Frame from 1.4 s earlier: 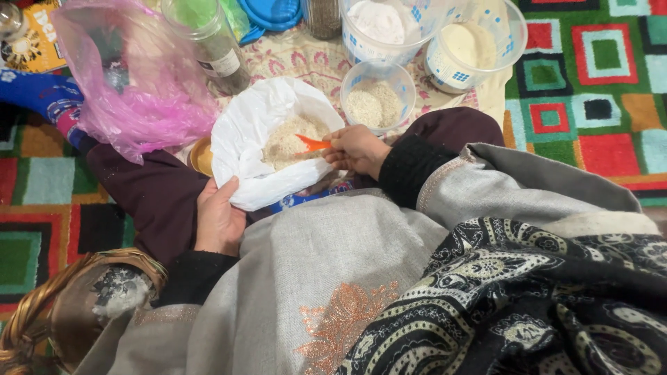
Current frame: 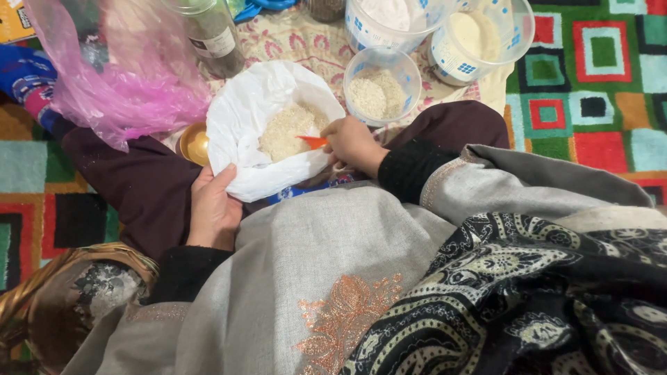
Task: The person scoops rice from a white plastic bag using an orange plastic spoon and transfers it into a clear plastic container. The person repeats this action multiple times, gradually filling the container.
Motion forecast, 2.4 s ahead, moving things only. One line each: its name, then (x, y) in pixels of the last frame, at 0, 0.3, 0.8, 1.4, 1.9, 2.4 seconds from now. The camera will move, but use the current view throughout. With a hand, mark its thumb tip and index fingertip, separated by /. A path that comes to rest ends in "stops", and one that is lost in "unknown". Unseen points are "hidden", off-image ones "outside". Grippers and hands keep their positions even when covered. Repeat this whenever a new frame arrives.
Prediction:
white plastic bag of rice: (273, 129) (274, 130) (277, 131) (279, 130) (285, 124) (290, 107)
orange plastic spoon: (315, 142) (319, 142) (330, 125) (372, 85) (332, 121) (326, 115)
left hand: (237, 162)/(226, 147) (238, 165)/(227, 150) (238, 164)/(227, 148) (239, 157)/(226, 143) (256, 145)/(241, 124) (290, 108)/(274, 81)
right hand: (331, 138)/(322, 137) (332, 137)/(331, 134) (357, 124)/(347, 120) (396, 95)/(391, 82) (349, 124)/(342, 116) (343, 127)/(335, 114)

